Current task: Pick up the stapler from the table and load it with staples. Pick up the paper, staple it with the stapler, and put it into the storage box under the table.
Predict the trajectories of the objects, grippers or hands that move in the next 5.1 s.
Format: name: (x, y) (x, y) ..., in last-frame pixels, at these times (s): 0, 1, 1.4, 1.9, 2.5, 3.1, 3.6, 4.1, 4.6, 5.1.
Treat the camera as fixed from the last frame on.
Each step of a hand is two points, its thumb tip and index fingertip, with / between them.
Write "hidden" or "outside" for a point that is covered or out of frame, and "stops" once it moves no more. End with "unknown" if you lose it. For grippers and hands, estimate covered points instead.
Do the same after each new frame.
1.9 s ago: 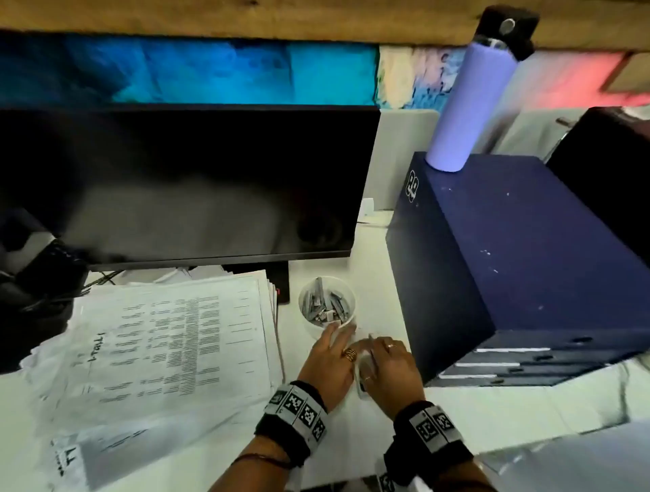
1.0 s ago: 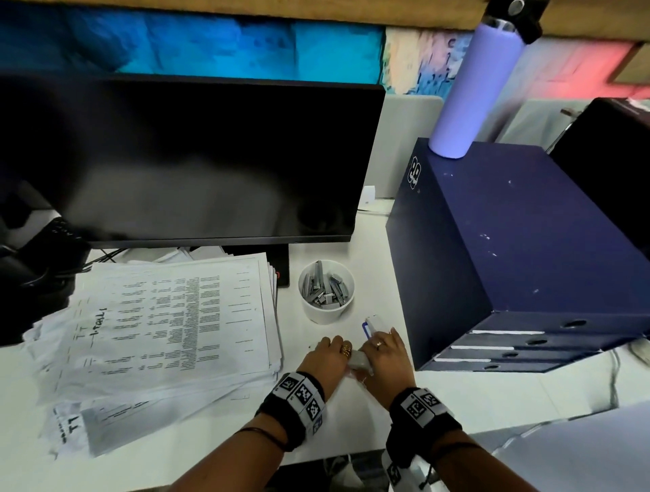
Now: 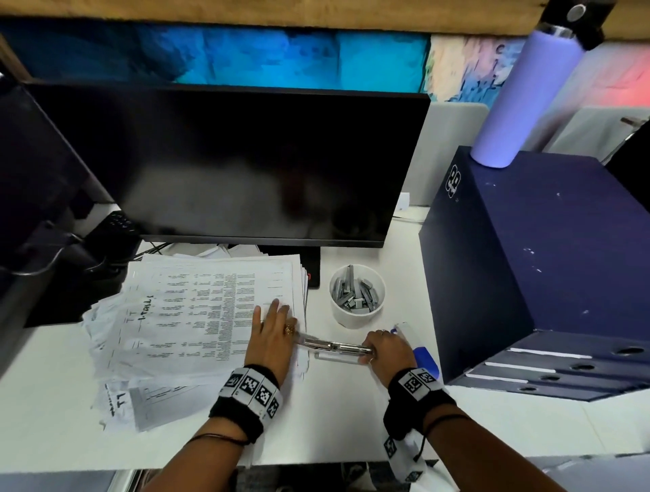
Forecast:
grey stapler: (336, 349) (339, 347) (342, 348) (340, 348) (339, 350) (340, 350) (333, 349) (348, 364) (332, 367) (249, 305)
strip of staples: hidden hidden (349, 293) (347, 344) (347, 345) (350, 347) (350, 349) hidden hidden hidden
printed paper with handwritten heading: (203, 312) (203, 312) (203, 312) (203, 312) (203, 312) (203, 312) (203, 312) (203, 312) (212, 319) (217, 324)
left hand: (285, 356)/(290, 328) (328, 344)/(321, 339) (328, 343)/(318, 339) (328, 344)/(321, 340) (329, 346)/(327, 339) (327, 346)/(329, 335) (305, 322)/(300, 299) (348, 372)/(347, 335) (169, 362)/(131, 345) (139, 350)/(115, 346)
right hand: (364, 350)/(364, 346) (350, 299)/(337, 296) (349, 291)/(347, 283) (359, 350)/(356, 339) (360, 342)/(356, 336) (361, 352)/(355, 333) (357, 353)/(362, 350) (357, 331)/(356, 353) (319, 356)/(337, 374) (238, 313)/(252, 321)

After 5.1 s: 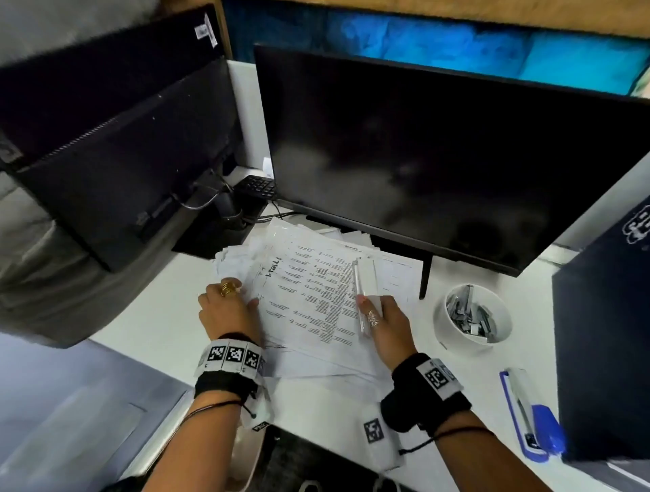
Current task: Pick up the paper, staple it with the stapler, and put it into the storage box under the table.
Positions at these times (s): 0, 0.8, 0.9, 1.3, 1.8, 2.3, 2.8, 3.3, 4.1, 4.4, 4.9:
grey stapler: (367, 291) (372, 329) (380, 341) (440, 378) (391, 395) (376, 419) (367, 439) (365, 439) (373, 434) (367, 430) (364, 404)
printed paper with handwritten heading: (320, 299) (317, 380) (319, 423) (324, 453) outside outside outside outside outside outside outside
left hand: (256, 298)/(238, 288) (246, 365)/(243, 335) (243, 386)/(247, 354) (237, 432)/(246, 410) (336, 472)/(325, 424) outside/(318, 479) outside outside outside outside (274, 477)/(277, 458)
right hand: (357, 295)/(363, 307) (362, 388)/(357, 368) (371, 434)/(364, 378) (440, 459)/(431, 451) outside/(376, 451) (355, 485)/(362, 445) outside/(340, 487) outside/(340, 484) (361, 489)/(352, 468) (351, 456)/(345, 488) (353, 438)/(367, 418)

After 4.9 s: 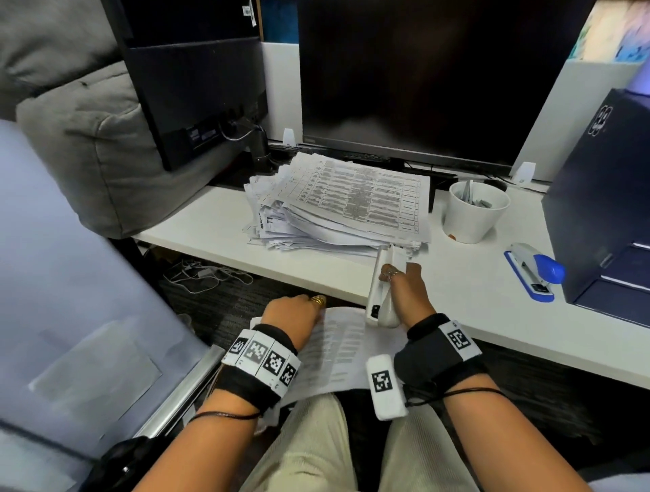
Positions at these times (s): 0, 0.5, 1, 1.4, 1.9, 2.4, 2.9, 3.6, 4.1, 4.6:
grey stapler: (386, 285) (390, 277) (422, 278) stops
printed paper with handwritten heading: (333, 352) (311, 340) (318, 336) (313, 304) (305, 324) (243, 344) (229, 363) (226, 379) (237, 386) (237, 386)
left hand: (313, 313)/(314, 306) (290, 321)/(297, 314) (307, 308)/(315, 302) (303, 313)/(301, 311) (253, 323)/(249, 290) (220, 333)/(218, 327) (197, 372)/(194, 363) (205, 376)/(203, 372) (211, 339)/(205, 315) (281, 241)/(289, 225)
right hand: (382, 270)/(393, 263) (379, 273)/(389, 274) (333, 303)/(329, 282) (338, 310)/(324, 308) (338, 320)/(324, 311) (268, 330)/(265, 319) (250, 354)/(253, 344) (243, 352)/(238, 351) (231, 326)/(227, 315) (319, 230)/(332, 198)

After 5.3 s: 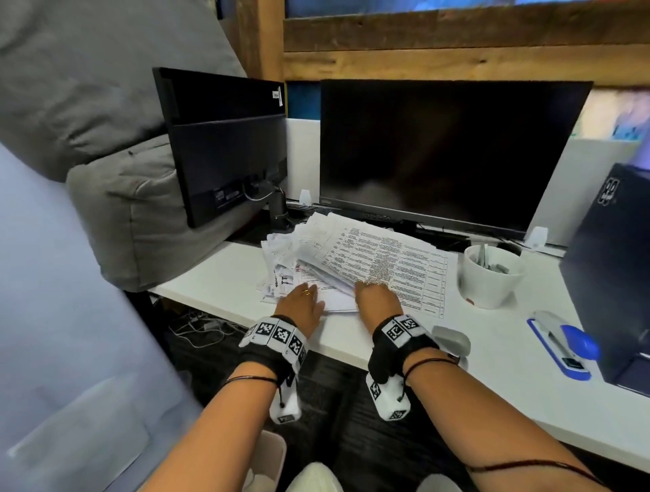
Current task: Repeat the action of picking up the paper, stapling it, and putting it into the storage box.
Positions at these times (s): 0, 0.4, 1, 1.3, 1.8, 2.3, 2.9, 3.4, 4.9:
grey stapler: (449, 344) (449, 344) (415, 340) (418, 327) (424, 291) (396, 323) (443, 329) (423, 360) (464, 344)
printed paper with table: (381, 264) (375, 267) (327, 244) (316, 264) (273, 375) (300, 421) (329, 437) (329, 469) (349, 460)
left hand: (322, 300)/(313, 287) (323, 263)/(316, 290) (272, 228)/(264, 217) (261, 184)/(261, 189) (336, 310)/(324, 307) (381, 363)/(367, 341) (367, 378)/(358, 366) (376, 416)/(367, 405) (394, 402)/(381, 396)
right hand: (370, 294)/(363, 286) (364, 324)/(361, 311) (407, 340)/(435, 327) (410, 332)/(435, 331) (417, 303)/(439, 284) (383, 339)/(385, 328) (437, 325)/(440, 297) (420, 366)/(412, 353) (457, 311)/(473, 318)

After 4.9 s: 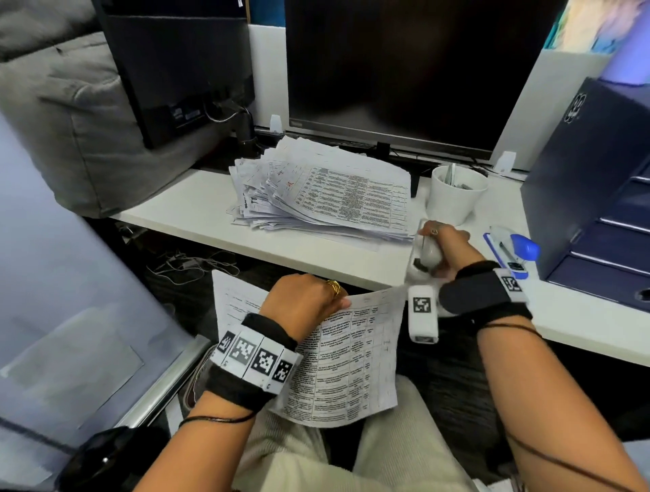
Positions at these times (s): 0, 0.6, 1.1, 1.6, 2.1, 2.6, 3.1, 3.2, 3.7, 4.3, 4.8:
grey stapler: (424, 253) (446, 249) stops
printed paper with table: (318, 350) (300, 322) (321, 283) (292, 280) (240, 313) (229, 325) (221, 334) (221, 341) (212, 317) hidden hidden
printed sheets with red mark: (347, 191) (347, 191) (347, 191) (347, 191) (347, 191) (347, 191) (347, 191) (347, 191) (347, 191) (360, 206) (342, 223)
left hand: (355, 296)/(345, 295) (344, 276)/(339, 272) (309, 275)/(318, 273) (298, 267)/(298, 273) (216, 284)/(223, 280) (204, 337)/(205, 335) (206, 348)/(202, 349) (211, 353)/(197, 340) (203, 300)/(195, 277) (312, 219)/(292, 194) (274, 234)/(264, 215)
right hand: (418, 221)/(433, 230) (375, 257)/(380, 219) (365, 282)/(357, 282) (345, 285)/(342, 291) (311, 291)/(296, 279) (243, 300)/(234, 298) (223, 306)/(215, 309) (225, 317)/(213, 317) (212, 283)/(209, 277) (373, 241)/(362, 225) (347, 253)/(349, 241)

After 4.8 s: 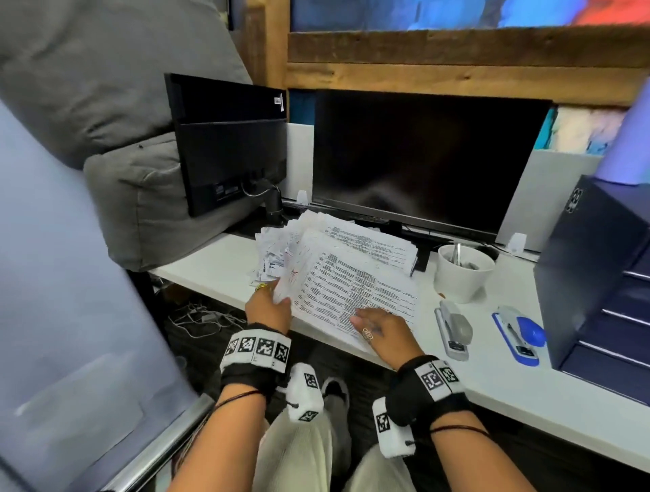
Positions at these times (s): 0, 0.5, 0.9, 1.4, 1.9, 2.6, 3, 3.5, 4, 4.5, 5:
grey stapler: (453, 329) (453, 329) (453, 329) (450, 326) (423, 265) (417, 321) (418, 321) (419, 322) (419, 325) (460, 326) hidden
printed sheets with red mark: (350, 291) (333, 307) (329, 334) (331, 378) (329, 380) (339, 393) (338, 398) (340, 399) (344, 403) (344, 396) (330, 388)
left hand: (285, 298)/(278, 280) (251, 326)/(244, 304) (337, 296)/(333, 279) (343, 317)/(344, 309) (356, 323)/(337, 328) (372, 348)/(354, 355) (375, 346)/(358, 351) (373, 354)/(357, 356) (379, 359)/(362, 363) (381, 342)/(377, 336) (364, 329)/(364, 312)
right hand: (350, 322)/(355, 310) (403, 294)/(408, 291) (361, 302)/(369, 301) (438, 319)/(460, 336) (400, 273)/(422, 260) (408, 304)/(403, 307) (404, 299)/(402, 305) (415, 296)/(403, 296) (410, 298)/(405, 302) (452, 303)/(451, 316) (398, 307)/(402, 295)

